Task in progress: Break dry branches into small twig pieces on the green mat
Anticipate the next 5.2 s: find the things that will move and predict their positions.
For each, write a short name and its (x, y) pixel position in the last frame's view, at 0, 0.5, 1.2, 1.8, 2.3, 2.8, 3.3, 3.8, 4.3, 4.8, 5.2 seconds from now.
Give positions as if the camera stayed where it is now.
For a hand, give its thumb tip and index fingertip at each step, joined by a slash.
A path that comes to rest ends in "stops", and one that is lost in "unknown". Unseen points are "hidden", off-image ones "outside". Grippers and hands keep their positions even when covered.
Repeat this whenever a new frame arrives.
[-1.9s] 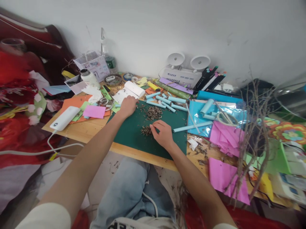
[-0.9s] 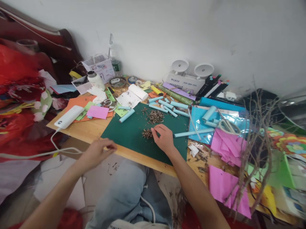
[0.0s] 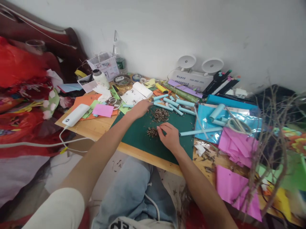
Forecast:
thin dry brown twig: hidden (151, 109) (157, 124) (156, 126) (155, 127) stops
right hand: (159, 127)/(158, 131) (158, 128)/(158, 132) (160, 126)/(158, 126) (159, 127)/(155, 126) (158, 127)/(154, 128) (158, 128)/(154, 130) (156, 128)/(154, 128) (157, 129)/(154, 130) stops

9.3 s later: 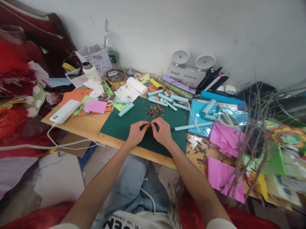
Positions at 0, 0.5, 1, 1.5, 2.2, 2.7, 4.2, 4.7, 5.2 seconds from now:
left hand: (149, 125)/(151, 125) (148, 124)/(150, 124) (147, 124)/(149, 124) (148, 124)/(148, 121) (145, 123)/(147, 121) (149, 122)/(154, 119) (150, 102)/(152, 103) (148, 101)/(150, 100) (148, 102)/(149, 101)

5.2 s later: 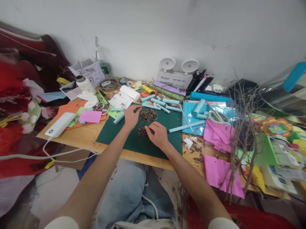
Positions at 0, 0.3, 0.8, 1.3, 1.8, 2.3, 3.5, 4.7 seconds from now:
short dry brown twig: (142, 107) (146, 113) (146, 123) (143, 125) (144, 126) (140, 126) (144, 127) (146, 125)
left hand: (141, 108)/(143, 107) (145, 114)/(145, 112) (146, 124)/(146, 123) (143, 127)/(143, 125) (143, 128)/(143, 127) (140, 126)/(140, 128) (143, 128)/(143, 129) (143, 128)/(144, 127)
right hand: (147, 126)/(149, 133) (150, 123)/(151, 117) (150, 124)/(146, 124) (147, 127)/(143, 127) (146, 127)/(145, 127) stops

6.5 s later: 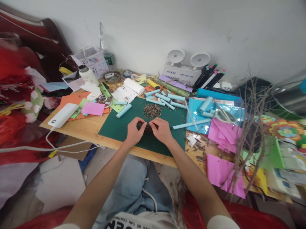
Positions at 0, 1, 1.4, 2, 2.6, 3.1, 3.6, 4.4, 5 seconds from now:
thin dark dry twig: hidden hidden (147, 106) (152, 114) (149, 122) stops
left hand: (145, 123)/(144, 126) (148, 105)/(150, 105) (145, 105)/(148, 104) (150, 115)/(151, 112) (149, 123)/(149, 121) (148, 123)/(149, 123) (149, 122)/(148, 121) (148, 125)/(148, 123) (149, 122)/(147, 121)
right hand: (151, 123)/(149, 126) (151, 122)/(150, 126) (151, 122)/(151, 126) (153, 120)/(154, 111) (151, 122)/(148, 123) stops

